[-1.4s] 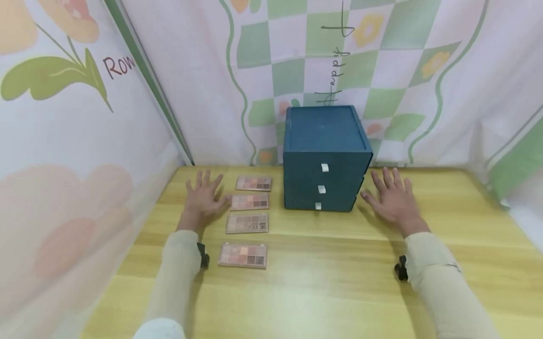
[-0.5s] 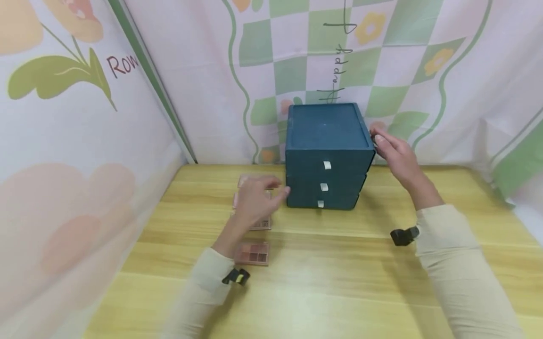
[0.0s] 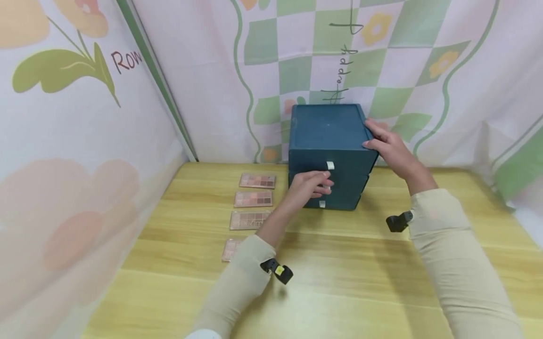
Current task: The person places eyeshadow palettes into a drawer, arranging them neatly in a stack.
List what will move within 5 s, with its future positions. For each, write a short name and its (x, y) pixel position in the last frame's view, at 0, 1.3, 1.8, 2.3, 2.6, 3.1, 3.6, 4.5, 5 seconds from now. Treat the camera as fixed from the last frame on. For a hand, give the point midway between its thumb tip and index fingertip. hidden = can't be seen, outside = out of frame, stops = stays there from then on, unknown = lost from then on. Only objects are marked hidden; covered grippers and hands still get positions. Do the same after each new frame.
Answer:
teal plastic drawer with white pull tab: (333, 161) (333, 166) (334, 170) (336, 176) (337, 178) (337, 182) (337, 186) (341, 193) (340, 196)
left hand: (343, 175) (353, 173) (355, 182) (356, 193) (358, 197) (357, 209) (357, 214) (365, 232) (365, 238)

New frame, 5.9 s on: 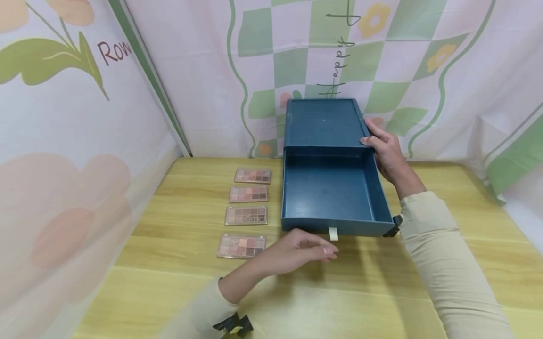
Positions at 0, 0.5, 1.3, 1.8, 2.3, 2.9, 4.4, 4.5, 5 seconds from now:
left hand: (345, 249) (306, 223) (242, 164) (246, 166) (248, 171) (251, 172) stops

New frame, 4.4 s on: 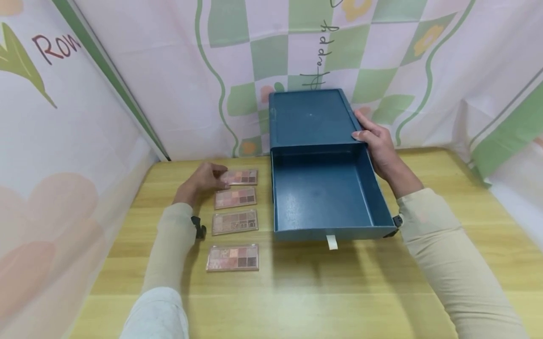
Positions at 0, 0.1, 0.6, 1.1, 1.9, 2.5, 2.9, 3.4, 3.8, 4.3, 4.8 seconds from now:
pink eyeshadow palette: (238, 177) (239, 177) (237, 174) (235, 172) (226, 167) (228, 163) (230, 162) (233, 160) (242, 158) (267, 159) (292, 168)
left hand: (240, 178) (239, 178) (238, 177) (235, 172) (224, 170) (226, 167) (227, 167) (228, 165) (237, 164) (260, 165) (285, 173)

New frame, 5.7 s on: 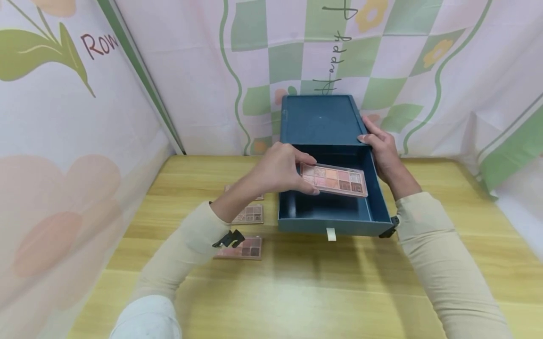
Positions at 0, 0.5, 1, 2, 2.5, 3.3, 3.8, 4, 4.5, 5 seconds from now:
left hand: (329, 178) (337, 181) (339, 183) (320, 158) (242, 139) (236, 178) (241, 194) stops

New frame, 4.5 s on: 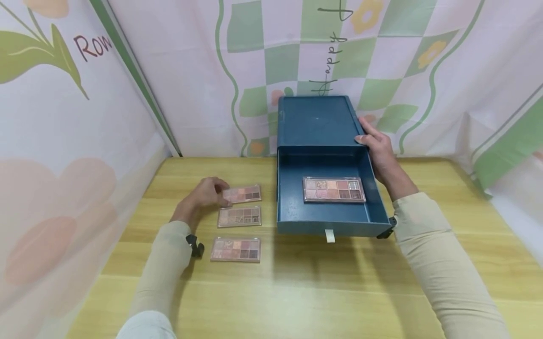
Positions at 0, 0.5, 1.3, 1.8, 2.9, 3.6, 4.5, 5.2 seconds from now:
pink eyeshadow palette: (241, 194) (241, 194) (237, 182) (238, 179) (254, 170) (290, 170) (325, 178) (334, 183)
left hand: (241, 197) (240, 197) (234, 185) (232, 182) (245, 174) (281, 172) (318, 177) (329, 184)

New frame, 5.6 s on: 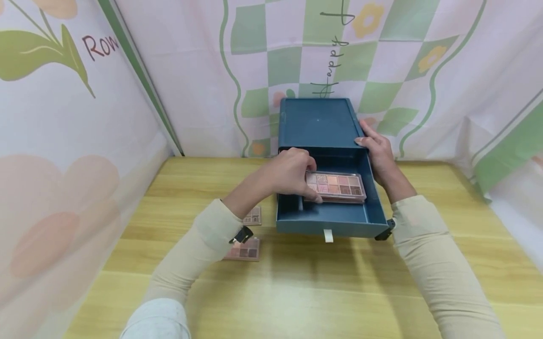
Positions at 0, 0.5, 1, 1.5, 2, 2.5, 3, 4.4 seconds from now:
beige-brown eyeshadow palette: (251, 216) (251, 216) (251, 216) (251, 216) (251, 216) (255, 214) (255, 215) (252, 202)
left hand: (329, 186) (322, 179) (279, 177) (243, 197) (241, 212) (242, 216) (241, 219) (232, 209)

